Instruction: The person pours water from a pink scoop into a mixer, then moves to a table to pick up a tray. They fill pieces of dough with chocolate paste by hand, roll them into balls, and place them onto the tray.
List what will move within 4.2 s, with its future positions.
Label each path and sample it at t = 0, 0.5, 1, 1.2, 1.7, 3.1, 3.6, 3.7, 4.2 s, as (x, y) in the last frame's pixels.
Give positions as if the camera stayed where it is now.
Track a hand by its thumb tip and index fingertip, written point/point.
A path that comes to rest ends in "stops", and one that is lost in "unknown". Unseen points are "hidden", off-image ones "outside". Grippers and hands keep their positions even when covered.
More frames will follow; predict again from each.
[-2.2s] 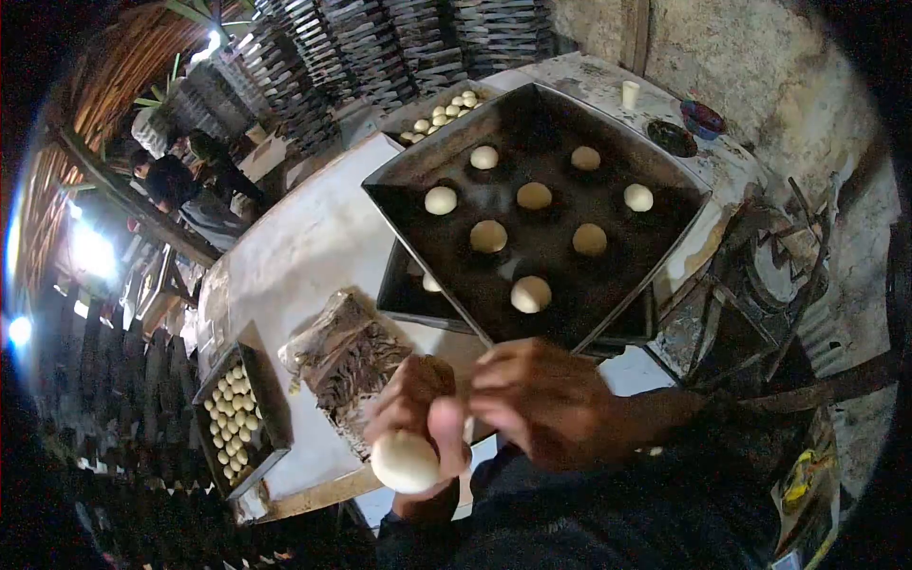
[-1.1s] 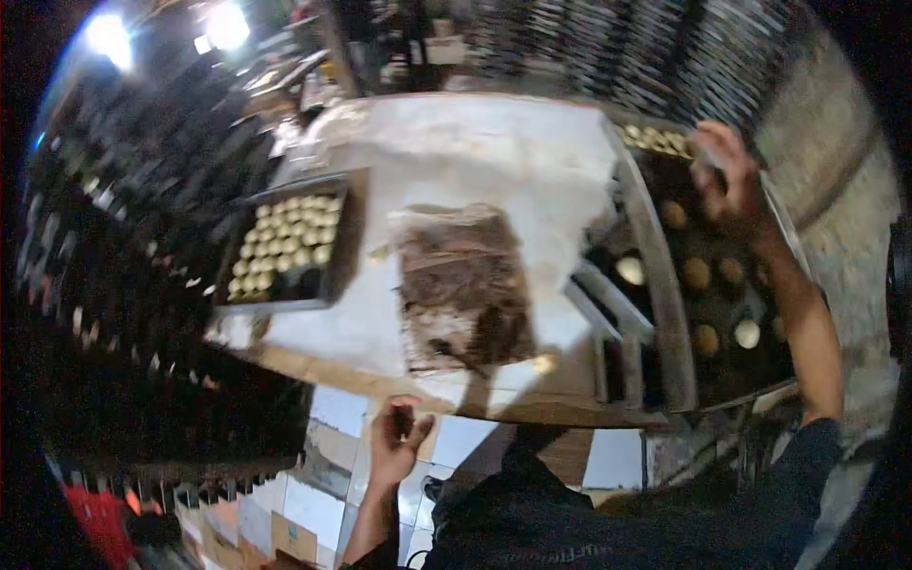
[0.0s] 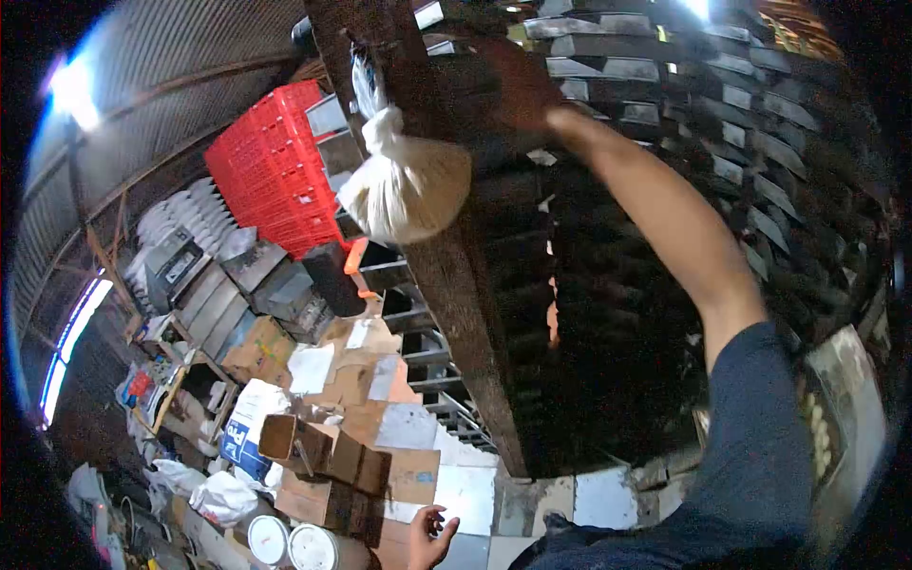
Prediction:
metal baking tray: (463, 78) (494, 33) hidden hidden hidden hidden hidden hidden hidden
left hand: (458, 521)/(445, 512) (459, 480)/(451, 477) (530, 535)/(530, 524) (561, 568)/(563, 556) unknown
right hand: (466, 108)/(462, 56) (501, 16)/outside unknown

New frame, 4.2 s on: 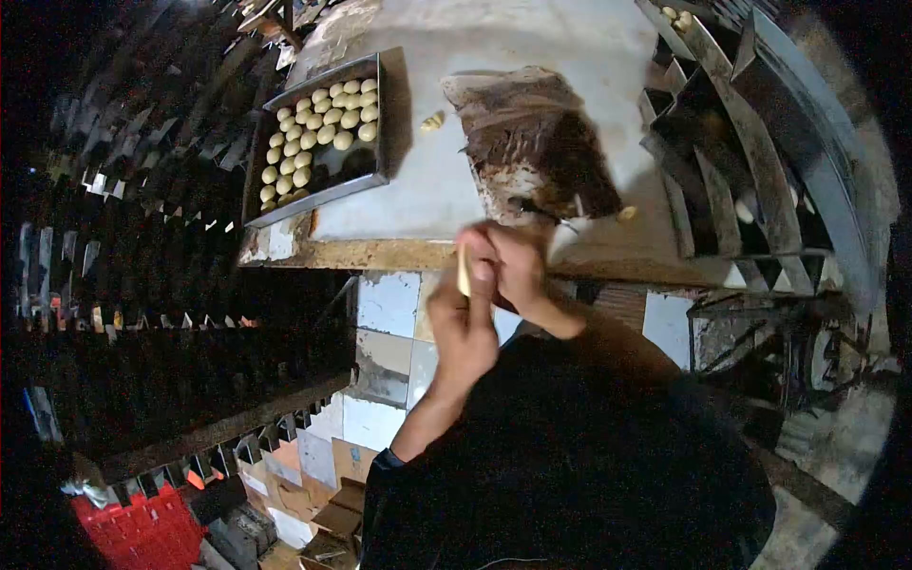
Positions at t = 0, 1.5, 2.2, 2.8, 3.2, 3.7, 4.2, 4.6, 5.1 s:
dough ball: (463, 268) (478, 167) (417, 193) (355, 342) (606, 301) (802, 212) (823, 84) (812, 80) (796, 75)
small dark spoon: (542, 212) (514, 172) (546, 212) stops
left hand: (483, 268)/(472, 239) (461, 163)/(472, 165) (447, 224)/(403, 186) (401, 344)/(367, 312) (597, 306)/(618, 281) (827, 220)/(813, 212) (815, 220)/(817, 180) (447, 151)/(448, 137) (374, 114)/(357, 109)
right hand: (469, 248)/(466, 240) (534, 171)/(522, 157) (418, 209)/(431, 178) (377, 364)/(364, 328) (626, 297)/(642, 269) (830, 251)/(838, 208) (815, 92)/(806, 79) (779, 86)/(761, 34) (623, 160)/(615, 128)

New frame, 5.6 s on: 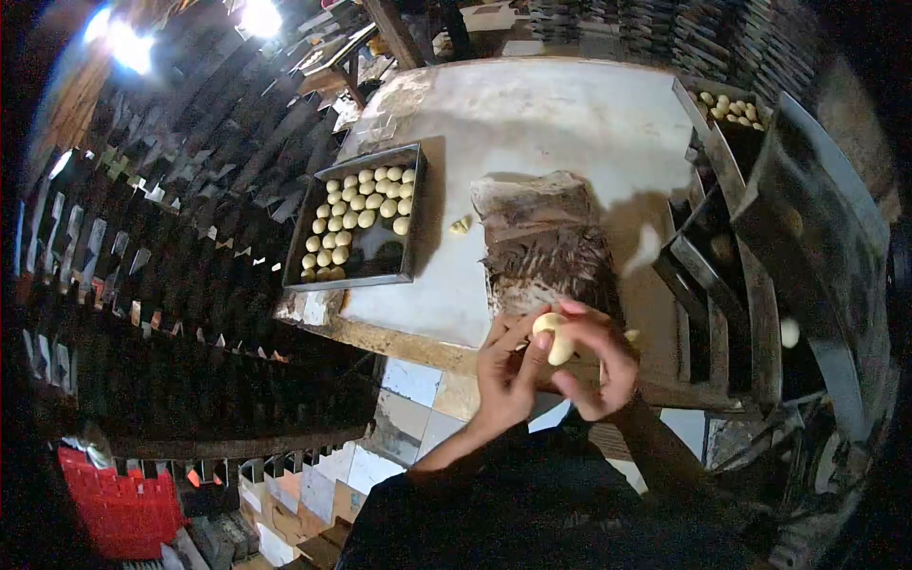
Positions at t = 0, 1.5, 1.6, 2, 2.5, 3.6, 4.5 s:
dough ball: (553, 338) (452, 293) (466, 278) (503, 264) (454, 313) (452, 481) hidden
small dark spoon: hidden (564, 251) (566, 255) (531, 276) (551, 333) stops
left hand: (557, 345)/(552, 312) (444, 288)/(457, 281) (459, 272)/(469, 266) (498, 260)/(518, 260) (434, 312)/(454, 296) (406, 475)/(464, 481) (776, 454)/(781, 436)
right hand: (562, 362)/(568, 325) (591, 258)/(584, 252) (583, 262)/(584, 251) (551, 296)/(542, 274) (477, 328)/(482, 310) (471, 489)/(478, 477) (784, 479)/(796, 460)

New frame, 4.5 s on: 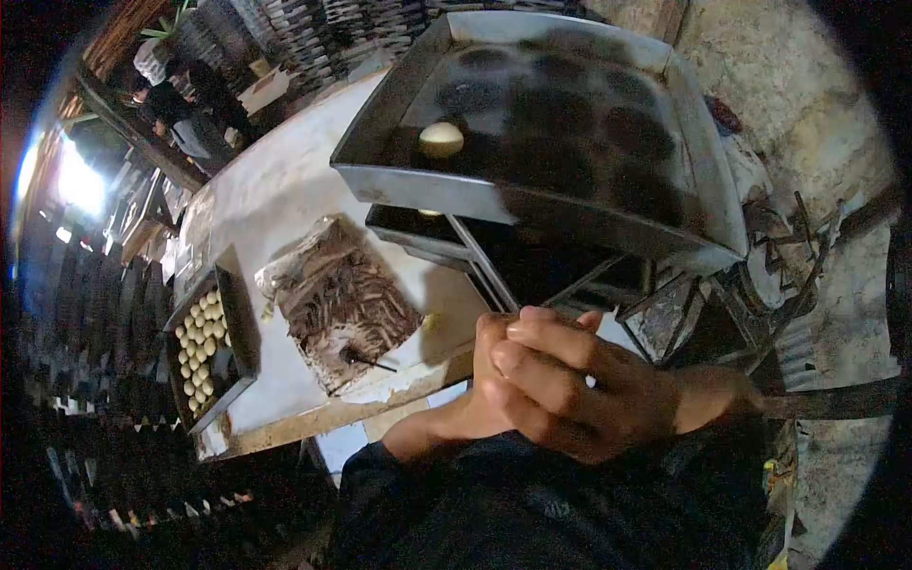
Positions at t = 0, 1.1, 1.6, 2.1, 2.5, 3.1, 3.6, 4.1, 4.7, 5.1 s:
dough ball: hidden (194, 384) (214, 364) (283, 414) (254, 485) (246, 448) (232, 371) (248, 340) (263, 330) (255, 367)
small dark spoon: (365, 359) (365, 359) (365, 359) (365, 359) (365, 359) (360, 359) (355, 293) (338, 273) (316, 332) (350, 346)
left hand: (562, 367)/(547, 348) (200, 382)/(196, 388) (233, 368)/(215, 362) (325, 407)/(317, 381) (282, 472)/(295, 459) (267, 444)/(280, 432) (247, 383)/(258, 371) (264, 358)/(272, 348) (272, 342)/(287, 330) (260, 374)/(275, 358)
right hand: (530, 412)/(512, 387) (379, 316)/(351, 300) (320, 371)/(317, 359) (341, 424)/(322, 391) (271, 458)/(273, 452) (375, 375)/(368, 358) (346, 298)/(355, 291) (339, 276)/(336, 271) (314, 338)/(302, 321) (332, 359)/(328, 346)

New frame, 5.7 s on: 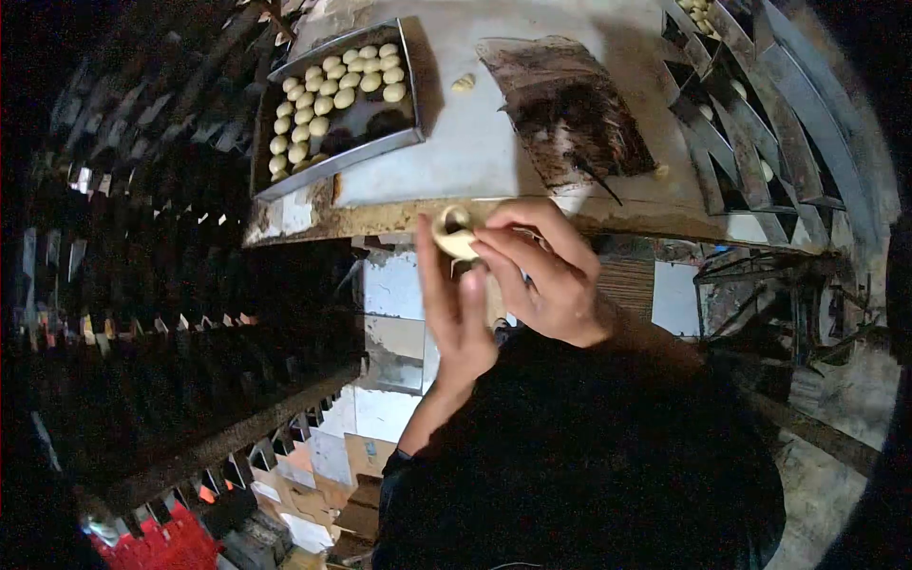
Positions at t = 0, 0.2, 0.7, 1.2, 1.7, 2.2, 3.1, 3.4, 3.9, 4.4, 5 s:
dough ball: (456, 232) (453, 326) (592, 298) (786, 249) (816, 218) (821, 169) (819, 102) stops
dough ball: hidden hidden hidden hidden hidden hidden (495, 36) (683, 110) (643, 175) (536, 254) (514, 120)
small dark spoon: (589, 172) (589, 172) (589, 172) (589, 172) (589, 172) (589, 172) (589, 172) (589, 172) (589, 172) (588, 169) (574, 98)
left hand: (479, 270)/(418, 222) (456, 384)/(447, 315) (640, 332)/(641, 264) (852, 258)/(847, 184) (854, 225)/(855, 210) (823, 166)/(802, 122) (499, 39)/(485, 22) (716, 128)/(659, 76) (675, 176)/(659, 164) (521, 247)/(535, 240) (506, 108)/(512, 106)
right hand: (476, 262)/(478, 232) (475, 328)/(477, 293) (658, 306)/(683, 280) (840, 254)/(850, 231) (872, 224)/(874, 202) (821, 115)/(815, 91) (678, 114)/(665, 103) (689, 136)/(687, 99) (656, 158)/(642, 150) (600, 187)/(607, 174) (603, 98)/(597, 91)

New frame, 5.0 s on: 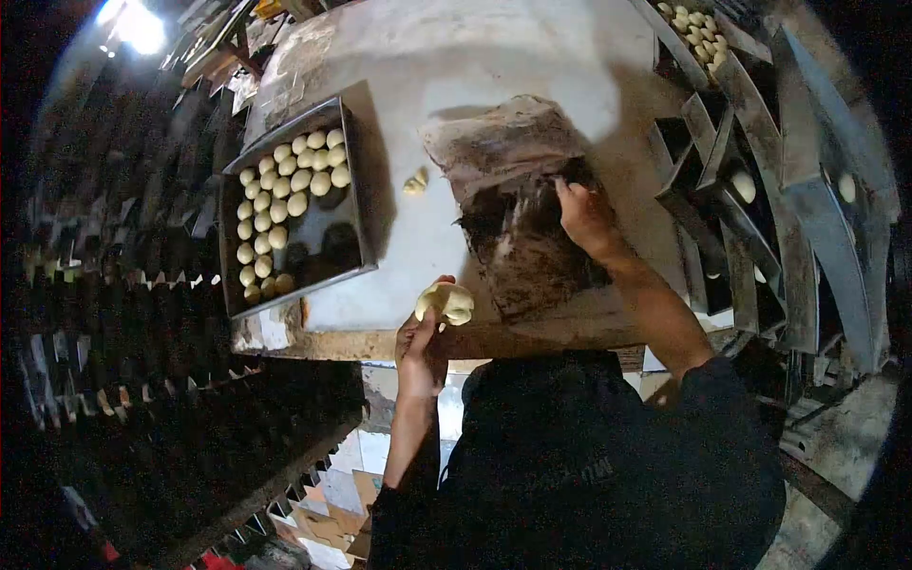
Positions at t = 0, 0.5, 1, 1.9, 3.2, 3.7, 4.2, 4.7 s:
dough ball: (446, 304) (500, 245) (464, 295) (415, 532) (871, 405) (868, 296) stops
dough ball: hidden hidden hidden hidden hidden hidden (321, 180) (624, 292)
small dark spoon: (546, 180) (514, 250) (533, 274) (558, 291) (558, 291) (558, 291) (558, 291) hidden
left hand: (430, 308)/(445, 282) (482, 243)/(499, 232) (434, 302)/(453, 276) (452, 518)/(419, 517) (836, 410)/(847, 386) (754, 369)/(774, 341) (319, 180)/(317, 195) (638, 315)/(617, 232)
right hand: (575, 197)/(567, 188) (545, 246)/(532, 231) (514, 312)/(524, 285) (432, 548)/(428, 546) (863, 417)/(873, 401) (889, 306)/(887, 265) (828, 317)/(827, 296) (632, 306)/(619, 267)

